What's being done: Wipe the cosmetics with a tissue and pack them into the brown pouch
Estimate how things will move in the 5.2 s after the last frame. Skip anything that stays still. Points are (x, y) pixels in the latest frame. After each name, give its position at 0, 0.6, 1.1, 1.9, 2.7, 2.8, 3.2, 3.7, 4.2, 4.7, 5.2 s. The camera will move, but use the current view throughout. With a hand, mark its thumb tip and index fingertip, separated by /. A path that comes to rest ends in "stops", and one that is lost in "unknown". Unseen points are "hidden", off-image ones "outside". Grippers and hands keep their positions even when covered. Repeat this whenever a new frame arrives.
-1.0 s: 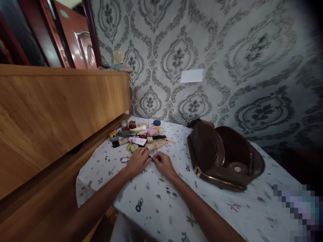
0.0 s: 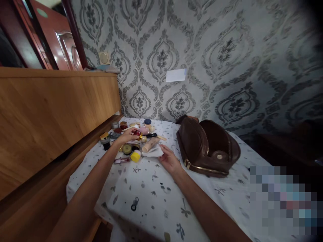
red jar with gold lid: (123, 125) hidden hidden (148, 127) (148, 133) (148, 134) (148, 137) (148, 137) (148, 140) (147, 133) (165, 167)
white tissue: (153, 152) (158, 157) (154, 161) (153, 161) (156, 161) (156, 163) (152, 160) (145, 160) (151, 157) (148, 166) (152, 164)
left hand: (138, 137)/(140, 132) (131, 125)/(129, 124) (130, 123)/(128, 121) (149, 131)/(150, 127) (174, 128)/(175, 125) unknown
right hand: (158, 148)/(158, 147) (159, 145)/(158, 147) (149, 152)/(150, 156) (152, 150)/(152, 152) (157, 150)/(155, 151) (157, 150)/(155, 151) (157, 150)/(155, 151) (147, 160)/(149, 161) (159, 151)/(160, 153) (164, 162)/(162, 159) (159, 172)/(162, 158)

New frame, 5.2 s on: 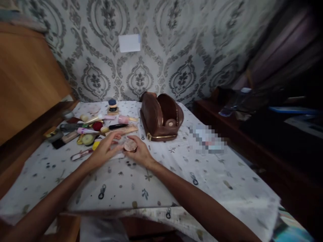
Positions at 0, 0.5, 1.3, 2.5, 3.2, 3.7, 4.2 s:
red jar with gold lid: (130, 145) (133, 145) (133, 145) (133, 146) (137, 147) (134, 147) hidden
white tissue: (116, 148) (120, 145) hidden (122, 146) (134, 145) (129, 145) (132, 141)
left hand: (123, 146)/(123, 135) (115, 142)/(119, 141) (113, 121)/(114, 120) (116, 141)/(122, 137) (130, 142)/(133, 136) (125, 142)/(130, 137) (133, 148)/(135, 136)
right hand: (124, 153)/(126, 138) (126, 150)/(128, 135) (127, 150)/(128, 137) (129, 155)/(129, 143) (130, 156)/(130, 144) (127, 154)/(129, 144) (129, 150)/(130, 142)

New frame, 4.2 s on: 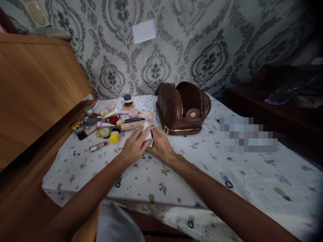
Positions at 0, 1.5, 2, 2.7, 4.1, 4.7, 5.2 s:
red jar with gold lid: hidden (149, 140) (153, 138) (143, 135) (149, 139) (149, 137) (145, 141)
white tissue: (147, 132) (143, 135) (143, 135) (134, 128) (143, 134) (142, 134) (140, 137)
left hand: (149, 140)/(151, 128) (145, 137)/(148, 131) (146, 137)/(146, 126) (137, 128)/(139, 124) (144, 135)/(144, 128) stops
right hand: (145, 143)/(146, 134) (141, 144)/(142, 133) (142, 144)/(144, 133) (146, 134)/(145, 130) (139, 146)/(143, 133) (140, 143)/(147, 126) (139, 148)/(144, 123)

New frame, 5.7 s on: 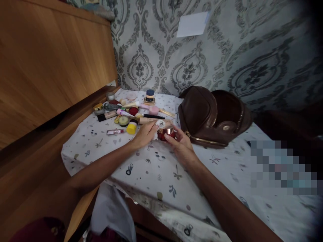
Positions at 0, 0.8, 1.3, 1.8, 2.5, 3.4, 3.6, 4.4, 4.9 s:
red jar with gold lid: (167, 134) (176, 128) (175, 130) (177, 130) (176, 131) (176, 132) (176, 134) (173, 132) (178, 133)
white tissue: (159, 126) (166, 134) (160, 129) (161, 133) (158, 129) (161, 134) (160, 131) (167, 140) (164, 134)
left hand: (158, 124)/(161, 127) (162, 137)/(169, 139) (161, 134)/(164, 125) (163, 139)/(168, 124) (159, 132)/(163, 127) (164, 134)/(168, 132) (159, 132)/(166, 129) (165, 139)/(173, 138) (164, 137)/(168, 131)
right hand: (165, 133)/(168, 124) (179, 126)/(179, 125) (180, 126)/(180, 126) (181, 127)/(179, 125) (179, 128)/(175, 126) (181, 125)/(176, 128) (180, 125)/(174, 128) (176, 128)/(175, 127) (180, 127)/(179, 127)

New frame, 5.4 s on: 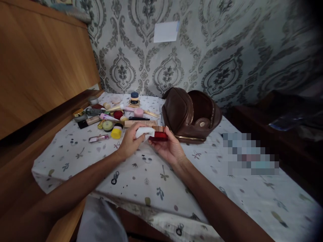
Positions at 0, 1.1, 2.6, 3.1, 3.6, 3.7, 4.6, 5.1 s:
red jar with gold lid: (159, 134) (156, 136) (152, 136) (150, 136) (157, 136) (153, 134) (162, 133) (159, 135)
white tissue: (145, 132) (144, 133) hidden hidden (142, 137) (136, 127) (149, 141) (144, 137)
right hand: (163, 125)/(159, 127) (158, 130)/(156, 128) (155, 132)/(154, 129) (154, 133)/(153, 129) (157, 128)/(155, 128) (156, 128)/(154, 129) (165, 129)/(164, 128) (165, 129)/(162, 129)

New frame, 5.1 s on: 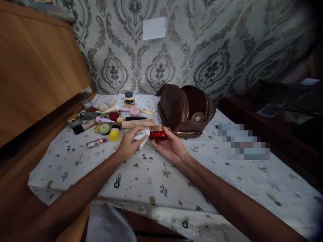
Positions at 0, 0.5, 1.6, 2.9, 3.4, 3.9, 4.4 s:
white tissue: (142, 137) (146, 142) (144, 143) (143, 143) (143, 143) (144, 144) (143, 142)
left hand: (147, 135)/(146, 132) (152, 142)/(151, 137) (150, 143)/(149, 138) (149, 141)/(148, 137) (150, 141)/(146, 137) (151, 143)/(148, 139) (150, 139)/(146, 136)

